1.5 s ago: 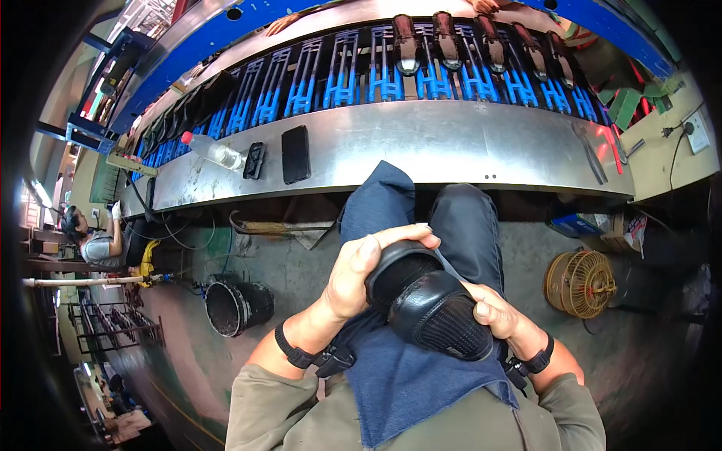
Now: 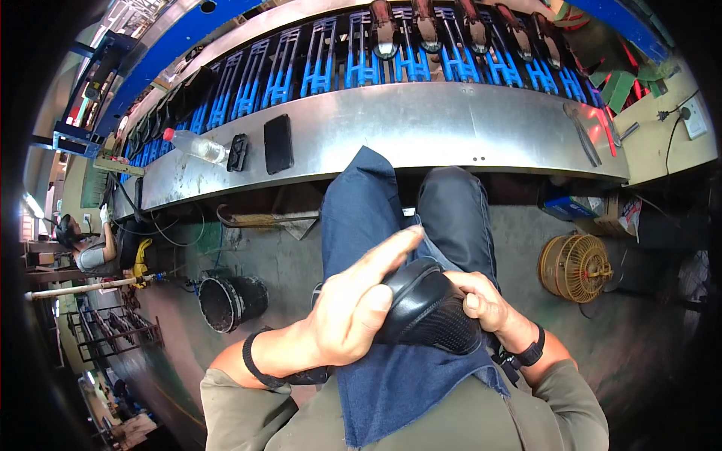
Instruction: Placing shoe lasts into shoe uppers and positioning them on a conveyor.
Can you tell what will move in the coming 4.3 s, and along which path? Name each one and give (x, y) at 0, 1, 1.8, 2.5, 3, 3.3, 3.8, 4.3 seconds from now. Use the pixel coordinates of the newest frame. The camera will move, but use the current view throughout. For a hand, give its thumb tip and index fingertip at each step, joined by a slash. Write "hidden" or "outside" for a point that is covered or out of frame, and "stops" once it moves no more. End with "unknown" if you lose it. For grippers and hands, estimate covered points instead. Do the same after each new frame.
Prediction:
black shoe with green last: (426, 307) (479, 260) (339, 253) (365, 277) (380, 257) (390, 256) (404, 237) (411, 226)
left hand: (391, 301)/(414, 248) (440, 269)/(458, 185) (302, 218)/(362, 191) (368, 233)/(349, 165) (348, 189)/(384, 189) (354, 189)/(378, 196) (387, 161)/(398, 169) (398, 282)/(406, 264)
right hand: (464, 301)/(428, 291) (503, 236)/(463, 224) (365, 243)/(371, 188) (391, 250)/(386, 214) (425, 306)/(401, 270) (400, 271)/(373, 211) (409, 166)/(404, 174) (433, 277)/(431, 260)

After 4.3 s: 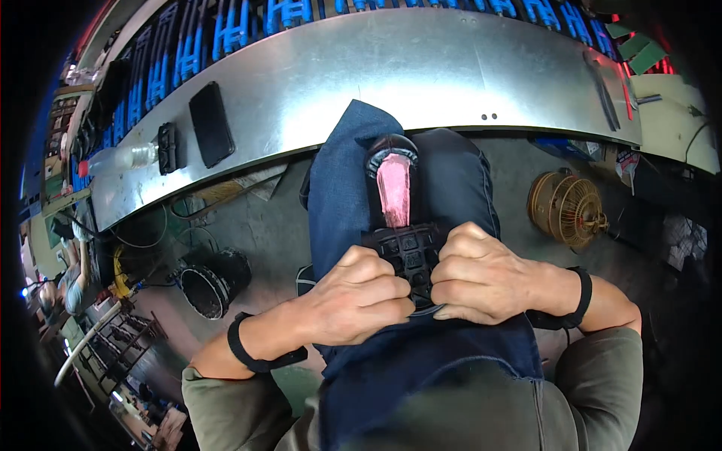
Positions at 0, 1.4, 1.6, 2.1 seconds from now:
black shoe with green last: (402, 231) (441, 426) (402, 300) (498, 217)
left hand: (396, 320)/(405, 304) outside/(383, 328) (400, 267)/(368, 191) (406, 256)/(394, 223)
right hand: (440, 312)/(439, 298) (622, 298)/(563, 153) (419, 258)/(423, 170) (592, 223)/(569, 178)

